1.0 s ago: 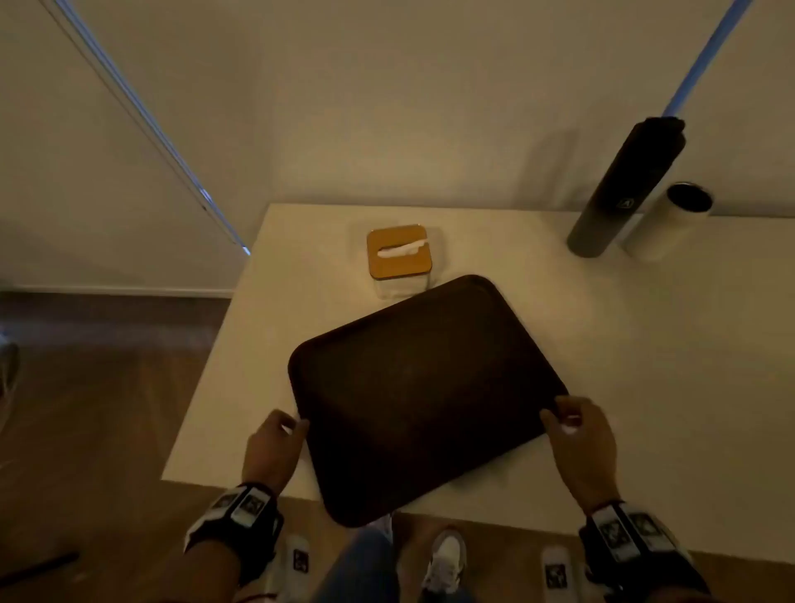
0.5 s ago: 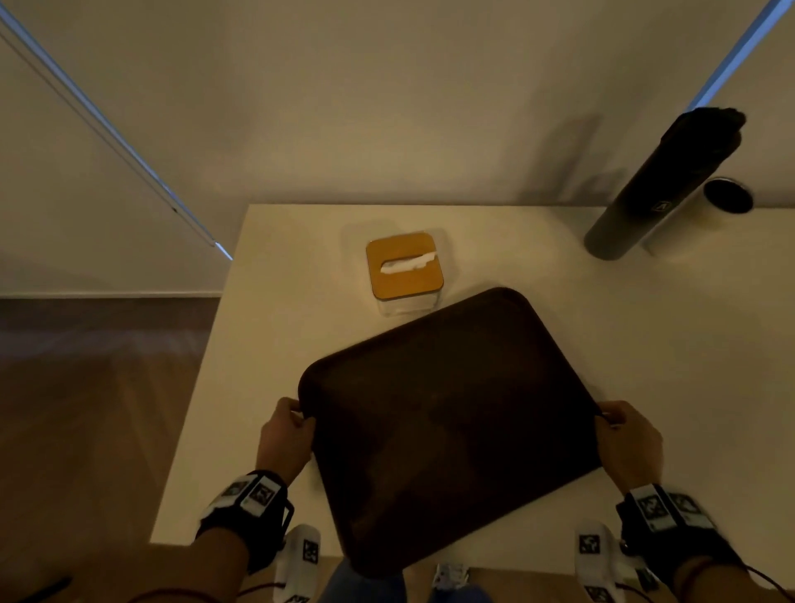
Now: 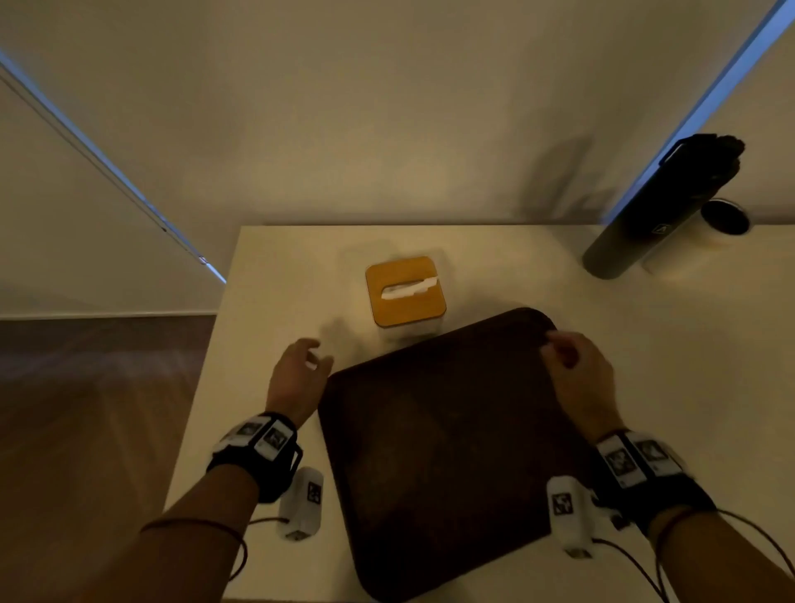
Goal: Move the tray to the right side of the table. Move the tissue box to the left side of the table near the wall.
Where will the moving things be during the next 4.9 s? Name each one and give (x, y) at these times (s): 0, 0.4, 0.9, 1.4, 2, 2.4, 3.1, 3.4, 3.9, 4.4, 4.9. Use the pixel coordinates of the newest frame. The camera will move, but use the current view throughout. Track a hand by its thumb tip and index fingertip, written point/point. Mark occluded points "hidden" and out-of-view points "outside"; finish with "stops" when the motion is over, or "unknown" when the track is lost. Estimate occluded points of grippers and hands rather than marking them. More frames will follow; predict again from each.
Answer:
dark brown tray: (460, 445) (460, 445) (460, 445) (460, 445) (469, 449) (478, 392) (473, 313) (472, 299) (471, 292) stops
tissue box with orange lid: (406, 296) (399, 294) (290, 320) (252, 339) stops
left hand: (331, 356)/(320, 344) (369, 301)/(365, 286) (258, 333)/(256, 318) (222, 375)/(226, 383) (346, 495)/(349, 504) (347, 407)/(349, 409) (354, 324)/(354, 322) (354, 312)/(357, 312) (355, 303)/(358, 302) (354, 301)/(357, 301) (353, 289)/(343, 285)
right hand: (546, 350)/(549, 335) (427, 287)/(428, 277) (324, 320)/(320, 303) (333, 338)/(338, 319) (599, 423)/(606, 402) (616, 424)/(615, 412) (598, 341)/(595, 332) (594, 325)/(591, 316) (591, 316)/(589, 307) (591, 315)/(589, 307) (523, 290)/(538, 272)

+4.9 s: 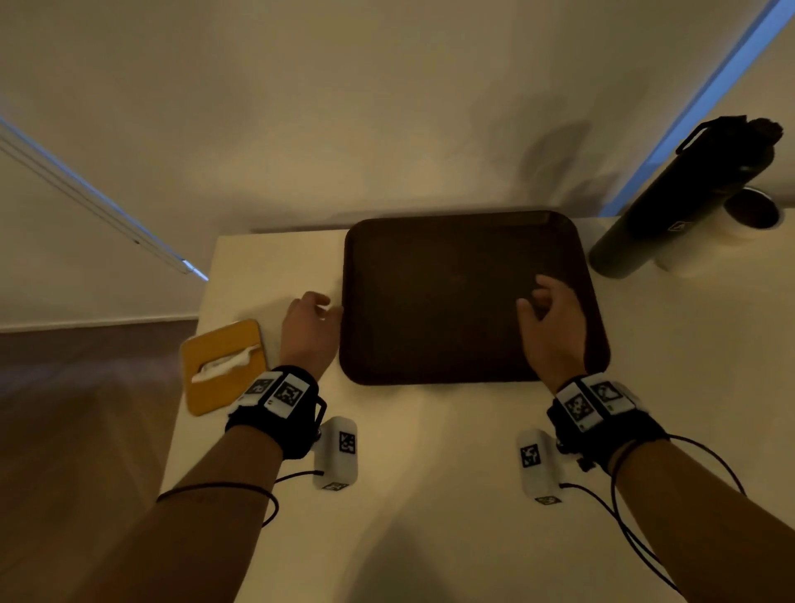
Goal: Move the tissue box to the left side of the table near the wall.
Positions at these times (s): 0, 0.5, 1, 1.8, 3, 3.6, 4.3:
tissue box with orange lid: (226, 367) (226, 367) (232, 362) (237, 270) (233, 249) (231, 249) (226, 243)
left hand: (337, 304)/(326, 299) (180, 343)/(179, 335) (196, 345)/(201, 337) (202, 255)/(208, 250) (185, 251)/(189, 252) (197, 270)/(205, 265) (189, 258)/(198, 255)
right hand: (524, 300)/(540, 277) (304, 378)/(318, 352) (259, 375)/(275, 353) (260, 275)/(266, 264) (264, 235)/(284, 233) (260, 250)/(262, 241) (255, 248)/(260, 239)

